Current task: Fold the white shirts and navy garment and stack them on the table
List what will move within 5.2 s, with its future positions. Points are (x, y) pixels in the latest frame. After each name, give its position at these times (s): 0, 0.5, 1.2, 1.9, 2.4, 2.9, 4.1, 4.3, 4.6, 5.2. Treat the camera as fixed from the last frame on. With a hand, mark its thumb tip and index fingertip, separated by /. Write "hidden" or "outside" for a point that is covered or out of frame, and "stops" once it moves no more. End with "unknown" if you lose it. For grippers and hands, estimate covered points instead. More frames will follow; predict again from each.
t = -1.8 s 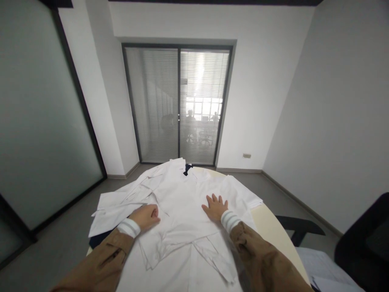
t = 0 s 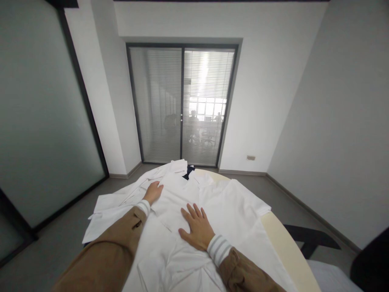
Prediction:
white shirt: (191, 229) (190, 230) (189, 229) (191, 231) (193, 232) (201, 230) (203, 233) (204, 233) (205, 233) (202, 236)
left hand: (163, 186)/(164, 185) (167, 186)/(171, 178) (181, 210)/(182, 193) (175, 223)/(174, 213) (184, 226)/(183, 222) (194, 243)/(201, 241) outside/(200, 290) outside outside (178, 208)/(178, 200)
right hand: (180, 232)/(181, 210) (176, 211)/(178, 196) (183, 185)/(182, 187) (189, 187)/(188, 187) unknown

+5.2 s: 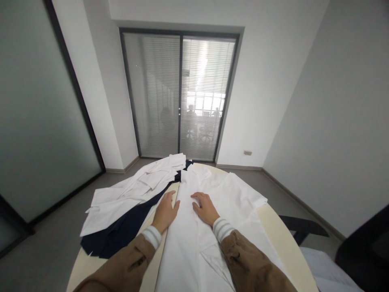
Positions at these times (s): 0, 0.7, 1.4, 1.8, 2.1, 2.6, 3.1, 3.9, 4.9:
white shirt: (202, 227) (187, 210) (191, 213) (197, 219) (203, 224) (209, 229) (204, 227) (195, 227) (200, 230)
left hand: (178, 202)/(177, 193) (176, 200)/(177, 198) (175, 201)/(178, 197) (187, 216)/(186, 203) (189, 221)/(190, 205) (192, 233)/(197, 214) (192, 234)/(198, 215) (192, 224)/(196, 212) outside
right hand: (195, 204)/(191, 198) (182, 177)/(185, 177) (181, 187)/(187, 178) (182, 190)/(187, 183) (217, 186)/(219, 179) (240, 197)/(244, 198) (209, 191)/(210, 182) (203, 208)/(202, 197) (208, 214)/(203, 208)

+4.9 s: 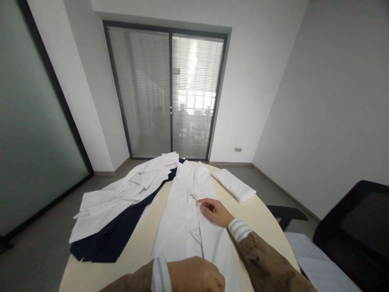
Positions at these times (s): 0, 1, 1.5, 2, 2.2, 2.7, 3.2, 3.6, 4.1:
white shirt: (194, 223) (191, 223) (190, 222) (190, 225) (193, 221) (193, 221) (193, 221) (193, 221) (192, 201)
right hand: (202, 208)/(197, 203) (198, 202)/(191, 196) (196, 200)/(191, 192) (193, 204)/(191, 190) (192, 206)/(192, 192) (195, 213)/(193, 197) (200, 206)/(194, 198) (204, 184)/(205, 183) (197, 175)/(200, 171)

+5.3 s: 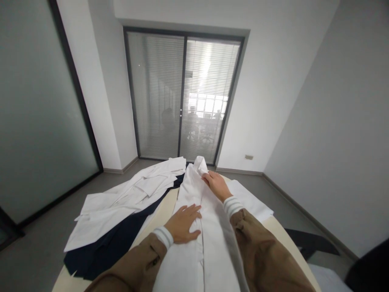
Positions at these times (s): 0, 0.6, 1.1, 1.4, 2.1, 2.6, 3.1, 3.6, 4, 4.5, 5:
white shirt: (204, 227) outside outside outside (209, 280) (209, 282) (210, 277) (208, 266) (211, 275) (206, 249) (205, 253)
left hand: (198, 235)/(202, 219) (172, 210)/(178, 207) (178, 219)/(175, 210) (178, 215)/(178, 206) (184, 217)/(179, 202) (186, 220)/(173, 198) (183, 221)/(174, 200) (182, 228)/(177, 212) (183, 243)/(189, 224) (180, 218)/(172, 201) (176, 238)/(179, 229)
right hand: (203, 178)/(203, 178) (215, 238)/(218, 241) outside (232, 220)/(235, 217) (223, 213)/(220, 204) (224, 212)/(224, 201) (223, 214)/(223, 199) (224, 233)/(226, 207) (233, 243)/(225, 213) (224, 232)/(226, 205) (233, 258)/(221, 216)

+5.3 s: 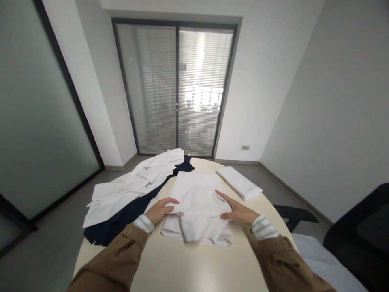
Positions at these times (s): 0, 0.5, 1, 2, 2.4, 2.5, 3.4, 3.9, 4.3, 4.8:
left hand: (175, 209)/(179, 205) (178, 210)/(177, 199) (178, 208)/(181, 209) (174, 199)/(176, 197) (171, 195)/(177, 193) (171, 194)/(178, 194) (177, 203)/(173, 205) (181, 215)/(180, 203) (184, 215)/(185, 204) (183, 202)/(180, 199)
right hand: (221, 218)/(215, 191) (217, 215)/(214, 193) (219, 219)/(216, 190) (214, 205)/(213, 187) (209, 210)/(213, 186) (211, 205)/(214, 186) (214, 220)/(207, 201) (215, 219)/(213, 193) (214, 210)/(213, 195) (216, 204)/(218, 192)

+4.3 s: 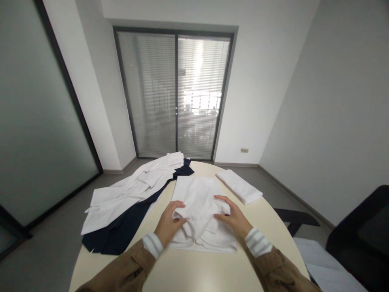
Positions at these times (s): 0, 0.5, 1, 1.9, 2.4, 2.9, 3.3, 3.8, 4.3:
left hand: (185, 220)/(186, 209) (184, 206)/(181, 204) (180, 206)/(178, 200) (183, 219)/(187, 211) (174, 223)/(186, 201) (172, 219)/(186, 201) (180, 209)/(181, 211) (183, 223)/(186, 218) (178, 233)/(183, 231)
right hand: (215, 215)/(214, 199) (217, 208)/(218, 196) (222, 211)/(211, 203) (216, 223)/(211, 201) (217, 223)/(212, 210) (197, 227)/(196, 213) (190, 224)/(188, 206) (195, 226)/(192, 212) (208, 235)/(206, 225)

